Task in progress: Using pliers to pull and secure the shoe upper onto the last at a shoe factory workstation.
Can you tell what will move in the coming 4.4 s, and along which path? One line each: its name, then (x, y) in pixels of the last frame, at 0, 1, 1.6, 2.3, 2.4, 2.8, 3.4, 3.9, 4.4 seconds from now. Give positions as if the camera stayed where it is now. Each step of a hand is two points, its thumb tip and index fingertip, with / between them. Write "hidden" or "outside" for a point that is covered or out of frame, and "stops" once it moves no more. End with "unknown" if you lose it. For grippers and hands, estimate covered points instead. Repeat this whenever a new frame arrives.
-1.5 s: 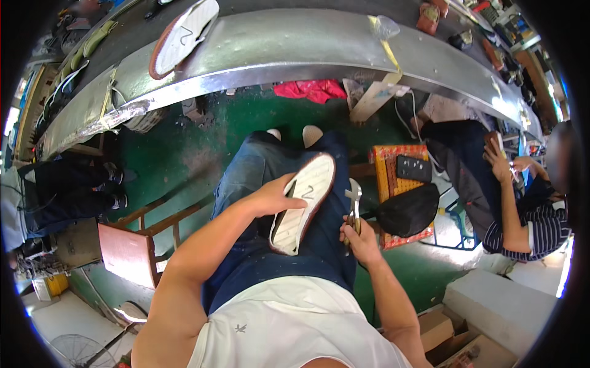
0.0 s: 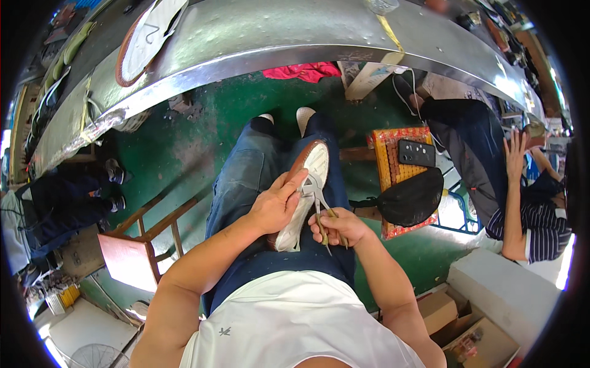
metal lasting pliers: (320, 204) (332, 202) (308, 223) (317, 231) (318, 232) (310, 213) (332, 217) (313, 235) (323, 226)
brown leather shoe on last: (302, 195) (300, 197) (300, 199) (307, 202) (306, 203) (306, 201) (273, 128) (259, 52) outside
left hand: (296, 196)/(304, 171) (302, 195)/(300, 172) (303, 194)/(302, 177) (296, 220)/(287, 188) (296, 224)/(287, 193) (299, 221)/(286, 189) (224, 130)/(273, 124) (225, 44)/(282, 43) outside
right hand: (320, 216)/(313, 221) (335, 218)/(341, 223) (315, 240)/(327, 234) (324, 246)/(332, 245) (326, 245)/(334, 246) (315, 232)/(327, 230) (336, 234)/(339, 236) (326, 225)/(334, 208) (326, 207)/(332, 195)

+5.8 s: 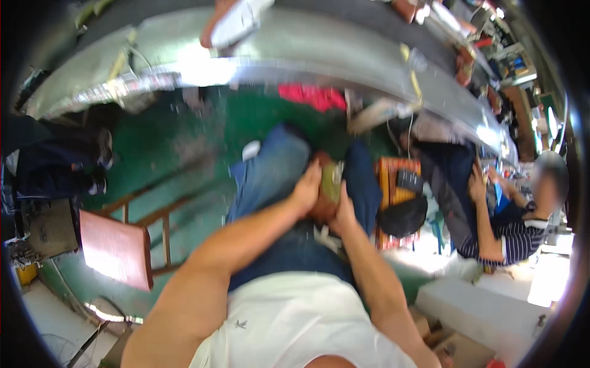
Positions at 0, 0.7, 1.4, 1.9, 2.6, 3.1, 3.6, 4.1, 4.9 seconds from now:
metal lasting pliers: (327, 239) (327, 239) hidden hidden hidden (327, 234) (378, 224) (369, 213) (310, 185)
brown leather shoe on last: (326, 189) (389, 20) (399, 29) stops
brown leather shoe on last: (235, 20) (260, 14) (340, 53) (338, 53) (331, 49) (330, 40) (323, 215) (312, 201) (282, 200)
black shoe with white insole: outside outside outside outside (237, 4) (215, 23) stops
black shoe with white insole: outside outside outside outside outside (182, 18) stops
left hand: (316, 170)/(317, 160) (253, 30)/(232, 5) outside outside (200, 28)/(183, 32) (330, 43)/(313, 35) (307, 243)/(309, 203) (336, 182)/(329, 141) (277, 167)/(280, 147)
right hand: (343, 184)/(324, 181) (387, 15)/(390, 21) (375, 38)/(364, 35) (369, 38)/(361, 30) (393, 30)/(383, 27) (326, 247)/(334, 236) (373, 238)/(370, 231) (364, 234)/(358, 228) (309, 205)/(311, 209)

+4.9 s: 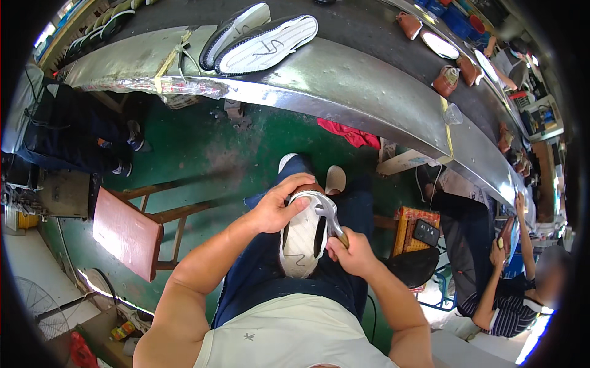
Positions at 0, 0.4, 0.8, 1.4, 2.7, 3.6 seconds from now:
metal lasting pliers: (333, 223) (329, 226) (359, 200) (339, 222) (352, 212) (371, 258)
brown leather shoe on last: (303, 232) (305, 229) (308, 229) (306, 228) (310, 229) (335, 238)
left hand: (305, 201)/(311, 181) (306, 199)/(312, 182) (310, 197)/(316, 178) (307, 200)/(315, 174) (314, 196)/(321, 177) (318, 257)/(325, 221)
right hand: (328, 241)/(329, 245) (326, 247)/(336, 237) (355, 220)/(347, 222) (341, 247)/(342, 243) (348, 244)/(352, 241) (364, 277)/(365, 270)

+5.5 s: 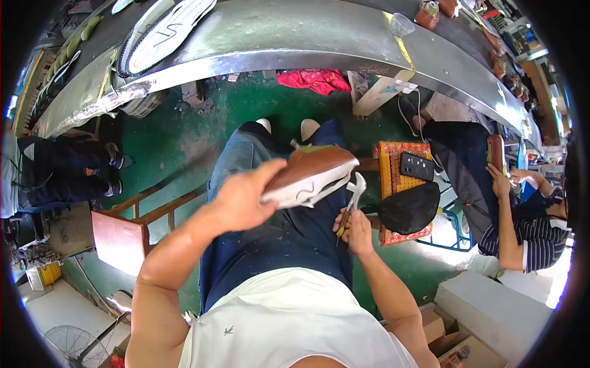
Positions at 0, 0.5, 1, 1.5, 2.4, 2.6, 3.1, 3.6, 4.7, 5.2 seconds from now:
metal lasting pliers: (351, 202) (351, 206) (332, 194) (320, 192) (319, 189) (323, 199) (338, 169) (352, 183) (317, 237) (324, 209)
brown leather shoe on last: (309, 177) (304, 194) (307, 195) (304, 190) (299, 186) (300, 188) (305, 193) (303, 193) (309, 196) (313, 196)
left hand: (277, 205)/(282, 161) (307, 188)/(307, 166) (300, 182)/(295, 183) (297, 178)/(289, 184) (301, 165)/(303, 157) (308, 167)/(307, 158) (320, 174)/(310, 165) (322, 180)/(311, 170) (313, 201)/(302, 164) (302, 212)/(288, 178)
right hand: (352, 210)/(341, 213) (345, 225)/(343, 219) (329, 209)/(324, 210) (320, 213)/(323, 209) (314, 207)/(320, 212) (316, 208)/(316, 214) (343, 181)/(343, 190) (347, 198)/(352, 208) (325, 248)/(336, 246) (326, 223)/(334, 227)

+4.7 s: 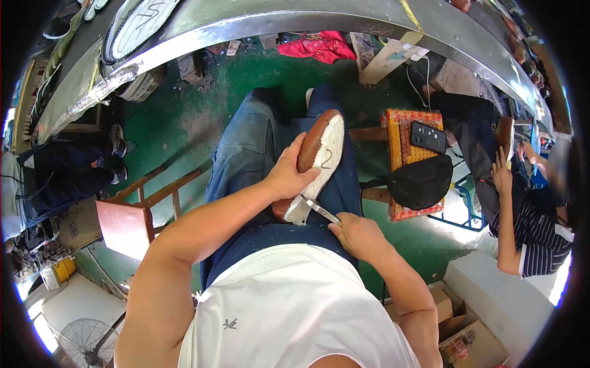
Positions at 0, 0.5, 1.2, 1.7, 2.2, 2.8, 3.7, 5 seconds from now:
metal lasting pliers: (322, 212) (328, 181) (334, 131) (356, 165) (354, 158) (355, 152) (348, 145) (313, 150)
brown leather shoe on last: (312, 167) (317, 168) (309, 170) (301, 150) (276, 12) outside outside outside
black shoe with white insole: (143, 26) (143, 26) (143, 26) (143, 26) (143, 26) (143, 26) (167, 7) (277, 165)
left hand: (317, 173)/(303, 134) (305, 185)/(290, 150) (293, 205)/(282, 162) (310, 176)/(289, 121) (247, 6)/(285, 5) outside outside (273, 127)/(277, 104)
right hand: (330, 224)/(342, 221) (330, 196)/(339, 200) (337, 142)/(341, 162) (359, 164)/(347, 176) (356, 162)/(346, 173) (359, 156)/(347, 170) (355, 149)/(343, 165) (316, 175)/(317, 175)

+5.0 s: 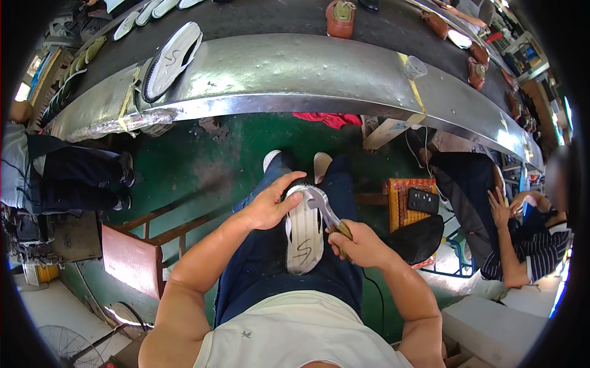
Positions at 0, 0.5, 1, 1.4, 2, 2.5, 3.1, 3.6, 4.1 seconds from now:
metal lasting pliers: (330, 217) (333, 213) (357, 173) (366, 239) (342, 250) (326, 252) (351, 225) (335, 235) (369, 242)
black shoe with white insole: (303, 229) (305, 220) (314, 222) (314, 223) (323, 230) (320, 224) (324, 225) (324, 226) (338, 215)
left hand: (300, 196)/(303, 174) (302, 190)/(305, 173) (316, 192)/(321, 171) (317, 190)/(315, 180) (307, 244)/(307, 209) (296, 219)/(301, 212) (318, 236)/(325, 213) (310, 251)/(298, 218) (343, 210)/(340, 172)
right hand: (332, 238)/(331, 238) (340, 239)/(343, 236) (352, 188)/(338, 194) (373, 242)/(351, 245) (350, 266)/(350, 248) (334, 266)/(339, 257) (355, 244)/(360, 243) (341, 243)/(347, 244) (365, 254)/(360, 250)

